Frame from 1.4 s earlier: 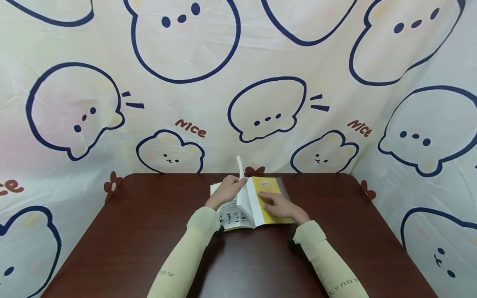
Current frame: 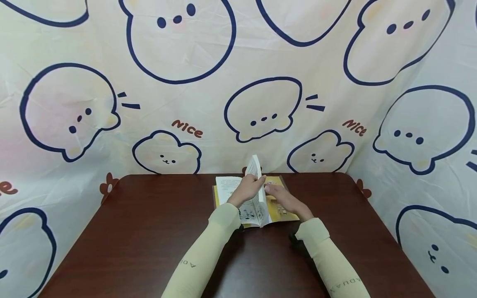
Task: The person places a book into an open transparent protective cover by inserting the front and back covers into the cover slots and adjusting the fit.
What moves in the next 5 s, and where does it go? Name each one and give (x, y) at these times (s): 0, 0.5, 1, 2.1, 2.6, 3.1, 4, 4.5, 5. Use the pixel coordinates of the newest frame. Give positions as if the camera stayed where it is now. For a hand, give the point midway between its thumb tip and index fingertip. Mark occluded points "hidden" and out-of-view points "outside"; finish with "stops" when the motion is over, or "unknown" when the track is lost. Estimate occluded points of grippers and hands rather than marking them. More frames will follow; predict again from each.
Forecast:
yellow paperback book: (257, 201) (258, 202) (260, 198) (273, 197) (273, 198) (274, 198) (272, 196) (270, 197) (267, 200)
transparent plastic book cover: (287, 190) (292, 200) (288, 190) (238, 206) (237, 205) (237, 207) (236, 207) (236, 206) (230, 205)
left hand: (257, 183) (260, 184) (252, 172) (239, 206) (244, 212) (242, 221) (238, 219) (237, 217) (231, 213)
right hand: (257, 185) (257, 195) (271, 198) (294, 196) (281, 200) (284, 199) (271, 180) (263, 181) (257, 182)

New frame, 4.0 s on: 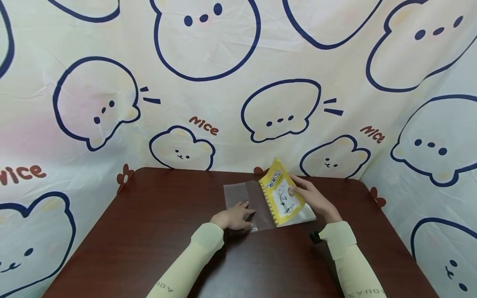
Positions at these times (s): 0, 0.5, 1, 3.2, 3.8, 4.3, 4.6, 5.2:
yellow paperback book: (285, 198) (282, 199) (279, 201) (265, 201) (269, 202) stops
transparent plastic book cover: (250, 205) (249, 205) (245, 204) (231, 200) (235, 203) stops
left hand: (249, 218) (248, 216) (242, 212) (235, 209) (235, 211) unknown
right hand: (284, 181) (276, 182) (270, 182) (235, 203) (244, 208) stops

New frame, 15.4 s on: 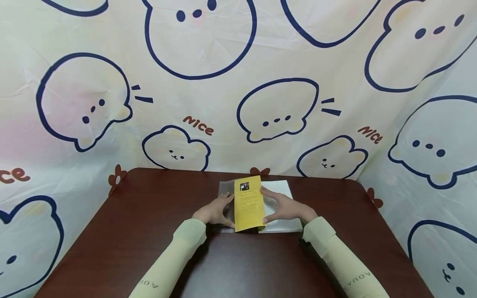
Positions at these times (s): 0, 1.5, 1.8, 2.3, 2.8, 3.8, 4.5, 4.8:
yellow paperback book: (263, 204) (257, 205) (255, 204) (254, 205) stops
right hand: (255, 204) (245, 206) (243, 207) (240, 209) (239, 210) (246, 208) (244, 208) unknown

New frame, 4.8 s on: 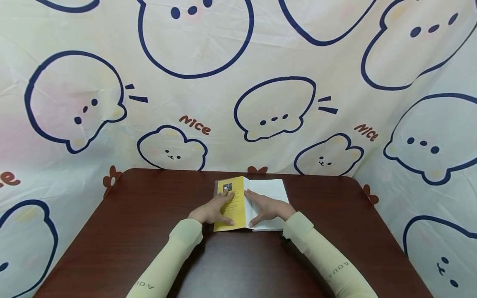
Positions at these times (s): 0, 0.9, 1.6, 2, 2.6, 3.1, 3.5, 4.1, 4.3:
yellow paperback book: (249, 204) (246, 204) (247, 204) (248, 204) (248, 204) (251, 202) (257, 201) (270, 205) (271, 204)
transparent plastic book cover: hidden (218, 202) (219, 205) (220, 204) (220, 204) (225, 197) (235, 194) (259, 201) (264, 201)

